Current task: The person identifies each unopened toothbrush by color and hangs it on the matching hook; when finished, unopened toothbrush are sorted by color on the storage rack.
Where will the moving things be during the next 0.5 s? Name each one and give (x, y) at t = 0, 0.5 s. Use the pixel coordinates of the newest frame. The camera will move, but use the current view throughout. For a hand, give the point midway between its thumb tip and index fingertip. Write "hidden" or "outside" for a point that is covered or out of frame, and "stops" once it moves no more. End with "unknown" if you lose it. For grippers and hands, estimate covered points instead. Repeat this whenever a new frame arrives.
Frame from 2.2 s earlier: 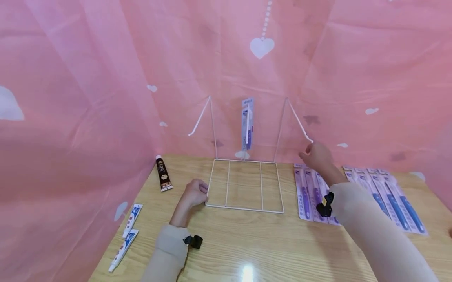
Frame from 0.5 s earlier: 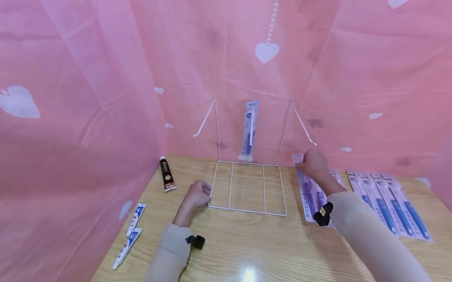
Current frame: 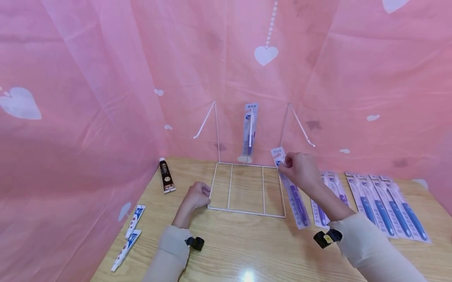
packaged purple toothbrush: (292, 190) (278, 182)
right hand: (293, 166) (281, 163)

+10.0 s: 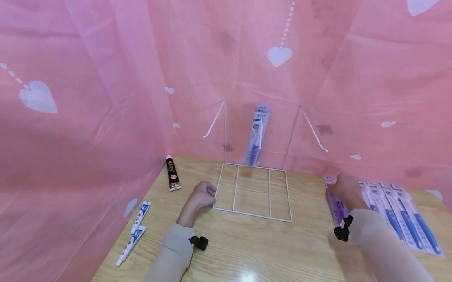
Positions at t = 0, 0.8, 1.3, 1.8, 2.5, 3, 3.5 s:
packaged purple toothbrush: (337, 207) (335, 200) (325, 198) (301, 191) (280, 180) (272, 179) (261, 159)
right hand: (341, 188) (338, 177) (327, 175) (305, 170) (284, 165) (276, 164) (271, 150)

